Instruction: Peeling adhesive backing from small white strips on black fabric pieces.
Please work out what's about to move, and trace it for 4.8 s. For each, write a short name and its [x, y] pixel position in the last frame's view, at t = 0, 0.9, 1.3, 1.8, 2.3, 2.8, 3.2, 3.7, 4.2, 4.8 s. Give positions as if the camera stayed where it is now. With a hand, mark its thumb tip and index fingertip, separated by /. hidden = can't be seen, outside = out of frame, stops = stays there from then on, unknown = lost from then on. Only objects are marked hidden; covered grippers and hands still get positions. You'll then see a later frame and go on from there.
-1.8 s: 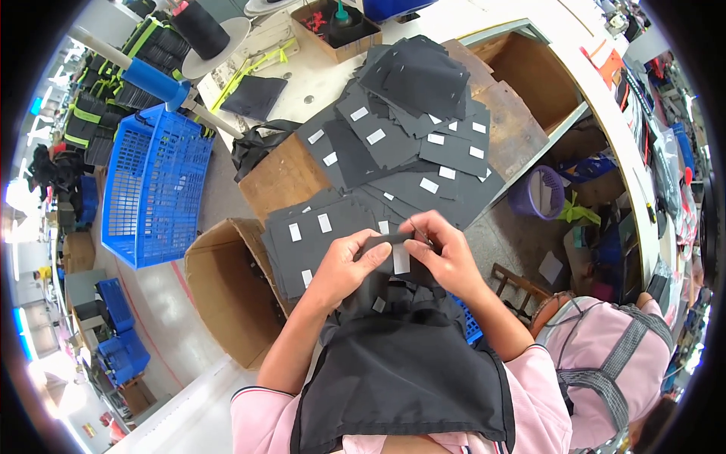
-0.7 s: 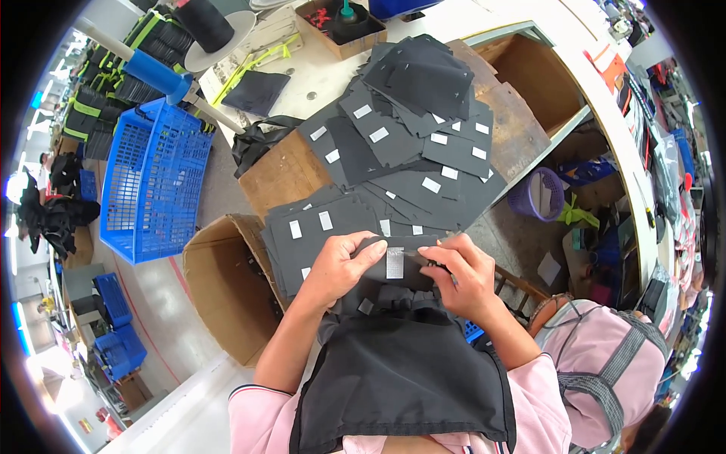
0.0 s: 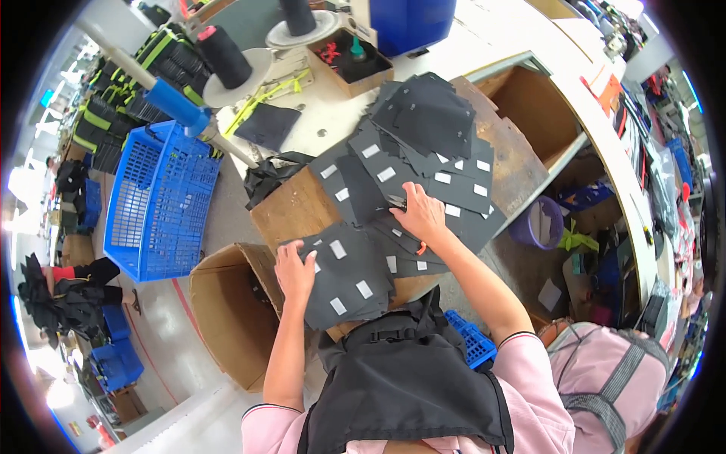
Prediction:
thread snips with orange ribbon: [400, 202] [437, 266] [414, 256] [418, 289] [430, 296] [431, 282] [424, 279] [418, 295] [447, 269] [432, 230]
black fabric piece with white strips: [344, 276] [317, 275] stops
black fabric piece with white strips: [386, 167] [412, 250] [364, 304] [375, 287] [376, 300] [386, 312] [395, 319] [376, 322] [368, 288] [377, 263]
left hand: [312, 256]/[299, 244] [425, 233]/[430, 224] [387, 263]/[388, 256] [382, 273]/[385, 278] [385, 282]/[389, 289] [385, 301]/[387, 298] [406, 310]/[402, 281] [401, 302]/[399, 292] [374, 275]/[371, 266] [330, 289]/[333, 258]
right hand: [398, 208]/[411, 192] [428, 247]/[422, 261] [404, 265]/[407, 255] [420, 292]/[419, 278] [423, 298]/[421, 285] [435, 296]/[424, 273] [409, 292]/[414, 292] [425, 302]/[425, 287] [437, 270]/[443, 248] [413, 238]/[412, 236]

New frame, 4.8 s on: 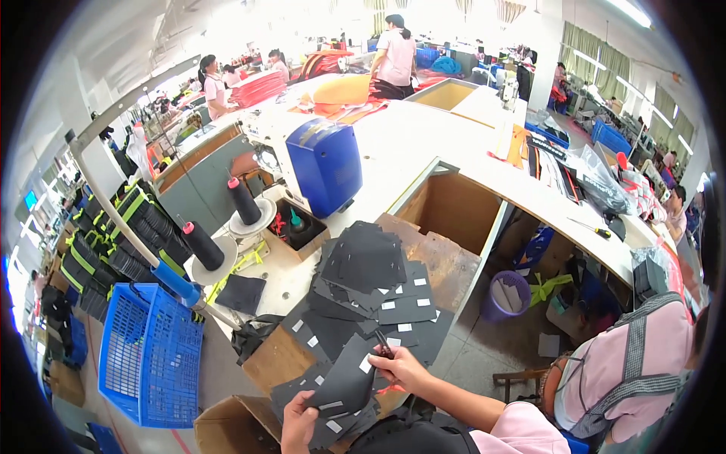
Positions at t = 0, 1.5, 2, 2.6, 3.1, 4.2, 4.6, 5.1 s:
thread snips with orange ribbon: [383, 346] [380, 372] [381, 376] [377, 385] [401, 352] [379, 278] [402, 337] [412, 373]
black fabric piece with white strips: [346, 380] [336, 398] [342, 409] [340, 400] [314, 409] [291, 403] stops
black fabric piece with white strips: [369, 258] [369, 258] [369, 258] [369, 258] [369, 258] [361, 265] [358, 373] [363, 396]
left hand: [316, 405]/[313, 385] [343, 383]/[349, 383] [359, 393]/[357, 389] [347, 387]/[347, 383] [300, 401]/[285, 396] [322, 365]/[296, 348] [349, 364]/[349, 357] [349, 385]/[348, 376]
right hand: [370, 356]/[370, 356] [378, 380]/[372, 363] [368, 390]/[373, 386] [382, 388]/[376, 378] [394, 359]/[397, 347] [386, 280]/[386, 280] [389, 353]/[392, 346] [400, 375]/[401, 359]

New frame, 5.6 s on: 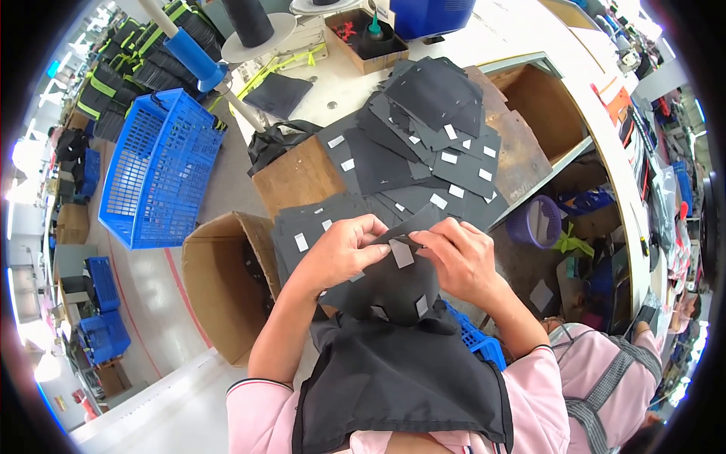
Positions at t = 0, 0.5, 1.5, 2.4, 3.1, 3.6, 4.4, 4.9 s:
thread snips with orange ribbon: [424, 244] [432, 241] [413, 254] [443, 250] [438, 229] [424, 254] [416, 253] [451, 242]
black fabric piece with white strips: [388, 276] [395, 272] [370, 277] [369, 259] [371, 253] [376, 261] [373, 271] [370, 262]
left hand: [385, 249]/[386, 244] [392, 246]/[393, 241] [379, 229]/[382, 240] [348, 210]/[358, 215] [363, 245]/[376, 192] [378, 236]/[371, 182] [379, 252]/[373, 188] [373, 251]/[369, 191]
right hand: [424, 255]/[419, 236] [431, 247]/[430, 230] [412, 260]/[412, 240] [436, 249]/[443, 227] [426, 243]/[415, 229] [423, 256]/[431, 234] [419, 263]/[424, 244] [433, 243]/[441, 208]

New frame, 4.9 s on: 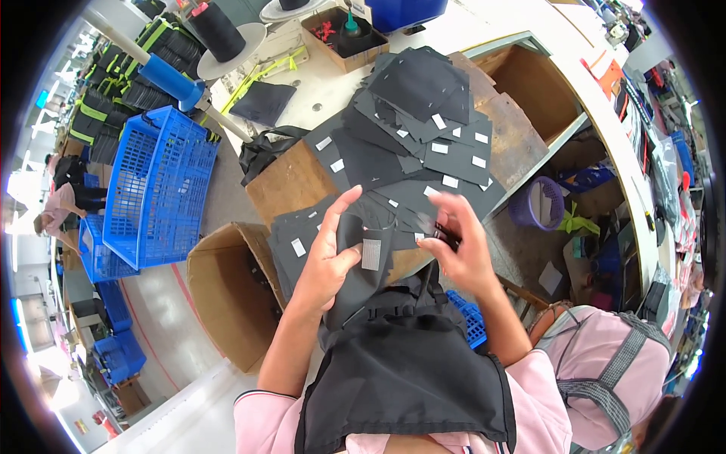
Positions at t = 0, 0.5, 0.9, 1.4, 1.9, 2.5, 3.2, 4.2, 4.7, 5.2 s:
thread snips with orange ribbon: [442, 235] [415, 232] [409, 253] [403, 250] [408, 250] [413, 129] [434, 107] [388, 195] [381, 238] [375, 239]
black fabric piece with white strips: [361, 263] [359, 282] [361, 276] [360, 277] [359, 279] [300, 258] stops
black fabric piece with white strips: [422, 86] [422, 86] [422, 86] [422, 86] [422, 86] [408, 81] [411, 86] [339, 248] [303, 275] [318, 281]
left hand: [363, 252]/[353, 191] [383, 256]/[382, 245] [376, 244]/[383, 225] [372, 248]/[372, 218] [367, 248]/[368, 219] [305, 246]/[270, 219] [346, 210]/[316, 176] [375, 223]/[369, 216] [330, 232]/[341, 230] [346, 238]/[356, 234]
right hand: [424, 238]/[429, 202] [396, 241]/[401, 236] [412, 258]/[412, 239] [409, 259]/[409, 240] [405, 256]/[406, 242] [419, 131]/[420, 114] [442, 109]/[431, 99] [377, 191]/[374, 191] [381, 243]/[376, 220] [385, 244]/[378, 232]

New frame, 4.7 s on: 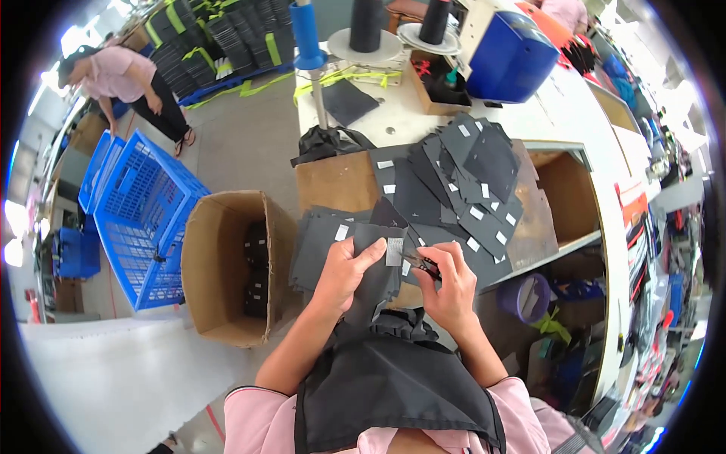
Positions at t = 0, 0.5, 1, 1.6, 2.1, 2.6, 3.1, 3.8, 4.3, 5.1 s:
thread snips with orange ribbon: [422, 264] [416, 263] [447, 254] [452, 258] [434, 265] [430, 269] [435, 262] [438, 261] [434, 286] [448, 284]
black fabric piece with white strips: [374, 263] [390, 272] [405, 262] [414, 260] [429, 269] [423, 270] [417, 256] [431, 283] [419, 272] [416, 279]
left hand: [384, 241]/[389, 243] [394, 252]/[400, 253] [387, 251]/[396, 248] [385, 244]/[386, 236] [409, 264]/[404, 252] [408, 264]/[404, 254] [397, 242]/[390, 231] [409, 273]/[406, 226] [402, 249]/[409, 244] [404, 256]/[411, 251]
right hand: [418, 268]/[427, 247] [420, 271]/[423, 258] [438, 259]/[445, 236] [435, 260]/[436, 263] [427, 270]/[437, 253] [425, 272]/[434, 258] [430, 265]/[436, 252] [423, 264]/[423, 246] [429, 289]/[440, 271] [437, 280]/[448, 265]

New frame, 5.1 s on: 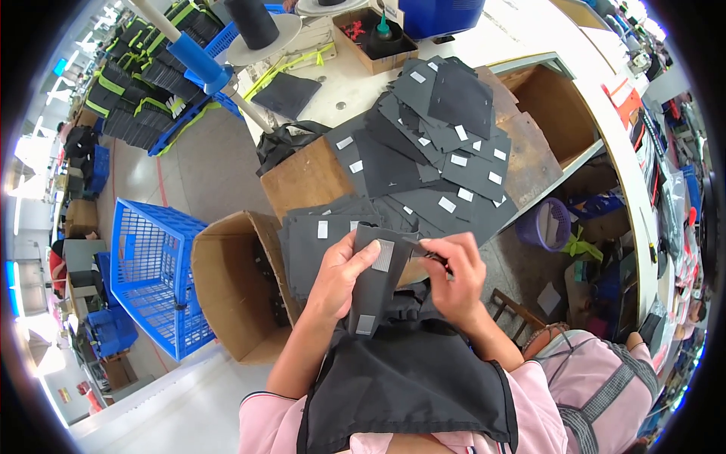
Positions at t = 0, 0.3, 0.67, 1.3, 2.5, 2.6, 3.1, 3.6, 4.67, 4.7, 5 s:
thread snips with orange ribbon: [433, 258] [448, 248] [427, 240] [421, 244] [422, 235] [427, 221] [446, 125] [482, 104] [429, 255] stops
black fabric piece with white strips: [375, 278] [393, 283] [382, 270] [373, 270] [300, 258] [319, 252] [344, 239] stops
black fabric piece with white strips: [461, 99] [461, 99] [461, 99] [461, 99] [461, 99] [461, 99] [463, 92] [470, 81] [404, 279] [406, 280] [409, 284]
left hand: [376, 242]/[385, 231] [373, 235]/[379, 228] [384, 247]/[385, 241] [377, 236]/[378, 233] [297, 243]/[288, 235] [318, 244]/[280, 225] [329, 246]/[295, 209] [376, 202]/[362, 172] [396, 234]/[397, 238] [397, 236]/[398, 239] [399, 240]/[400, 243]
right hand: [421, 256]/[426, 239] [422, 260]/[428, 257] [411, 249]/[420, 229] [413, 249]/[416, 234] [409, 230]/[404, 236] [415, 217]/[413, 221] [445, 129]/[455, 109] [478, 108]/[484, 105] [430, 261]/[434, 246] stops

